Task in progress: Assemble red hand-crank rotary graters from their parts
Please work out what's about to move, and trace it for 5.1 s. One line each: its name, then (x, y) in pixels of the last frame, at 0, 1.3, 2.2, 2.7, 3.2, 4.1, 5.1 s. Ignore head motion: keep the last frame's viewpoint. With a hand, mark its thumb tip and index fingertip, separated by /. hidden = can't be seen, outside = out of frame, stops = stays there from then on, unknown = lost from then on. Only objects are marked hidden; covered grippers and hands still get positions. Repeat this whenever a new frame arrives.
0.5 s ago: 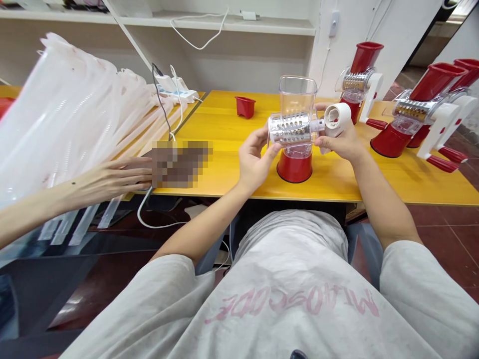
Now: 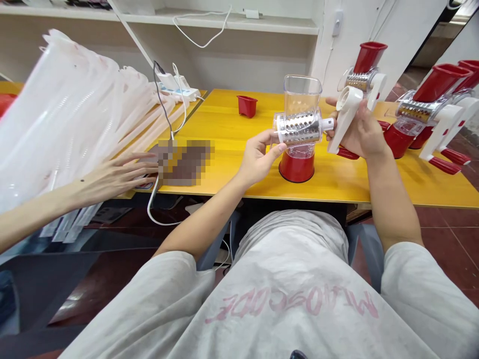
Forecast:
white crank handle with red grip: (344, 122) (336, 143) (338, 143) (338, 142) (338, 144) (340, 141) (337, 148)
clear grater body with steel drum and red base: (299, 132) (289, 129) (292, 131) (292, 131) (291, 134) (288, 132) (290, 136)
left hand: (288, 148)/(289, 142) (271, 138)/(271, 147) (273, 139)/(273, 149) (273, 140)/(273, 149) (269, 141)/(269, 151) (266, 139)/(269, 149) (268, 143)/(264, 155)
right hand: (366, 90)/(330, 107) (340, 136)/(325, 139) (345, 137)/(329, 141) (342, 136)/(328, 141) (344, 140)/(328, 144) (345, 134)/(336, 140) (341, 147)/(328, 153)

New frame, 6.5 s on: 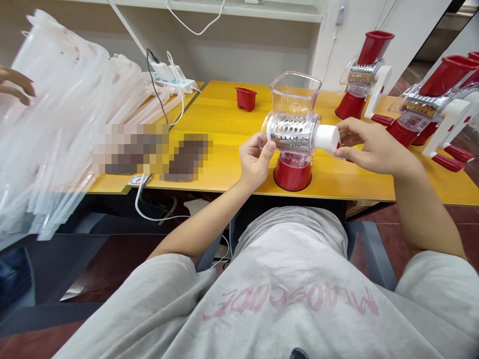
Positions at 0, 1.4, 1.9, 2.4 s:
white crank handle with red grip: (329, 139) hidden (341, 145) hidden
clear grater body with steel drum and red base: (293, 134) (301, 131) stops
left hand: (271, 144)/(269, 152) (289, 161)/(274, 112) (290, 159)/(273, 112) (291, 160)/(279, 113)

